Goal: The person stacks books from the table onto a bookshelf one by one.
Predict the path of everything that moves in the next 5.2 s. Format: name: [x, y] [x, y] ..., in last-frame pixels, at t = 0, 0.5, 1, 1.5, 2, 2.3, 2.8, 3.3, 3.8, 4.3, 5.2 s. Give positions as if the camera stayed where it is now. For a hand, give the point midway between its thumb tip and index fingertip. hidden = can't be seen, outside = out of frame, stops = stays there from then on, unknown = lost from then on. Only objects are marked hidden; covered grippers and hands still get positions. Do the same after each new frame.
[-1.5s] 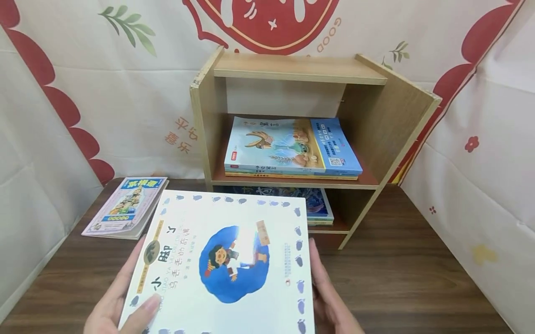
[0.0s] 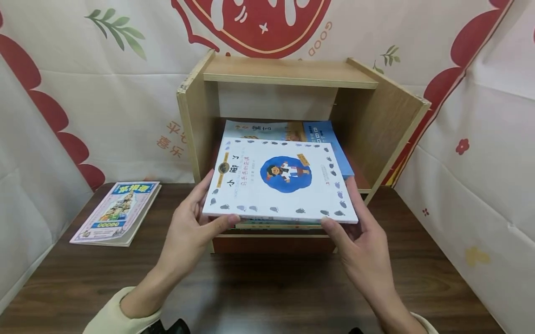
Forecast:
white picture book with blue circle and footprint border: [279, 175] [278, 165] [277, 163] [277, 158] [276, 152] [276, 151] [276, 147] stops
left hand: [234, 191] [231, 183] [226, 184] [228, 190] [228, 188] [229, 190] [231, 186] [233, 180] [232, 176] [234, 177] [235, 180]
right hand: [344, 196] [345, 190] [347, 194] [347, 194] [343, 193] [339, 194] [336, 190] [334, 186] [330, 186] stops

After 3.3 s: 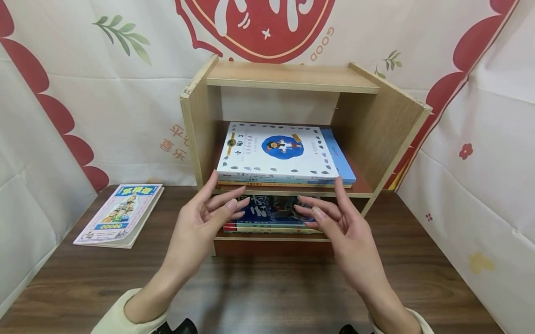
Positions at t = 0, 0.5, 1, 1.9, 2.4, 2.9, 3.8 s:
left hand: [234, 183] [233, 179] [235, 179] [236, 182] [186, 210] [115, 207] [93, 221]
right hand: [335, 189] [330, 189] [329, 188] [328, 191] [250, 243] [197, 252] [178, 252]

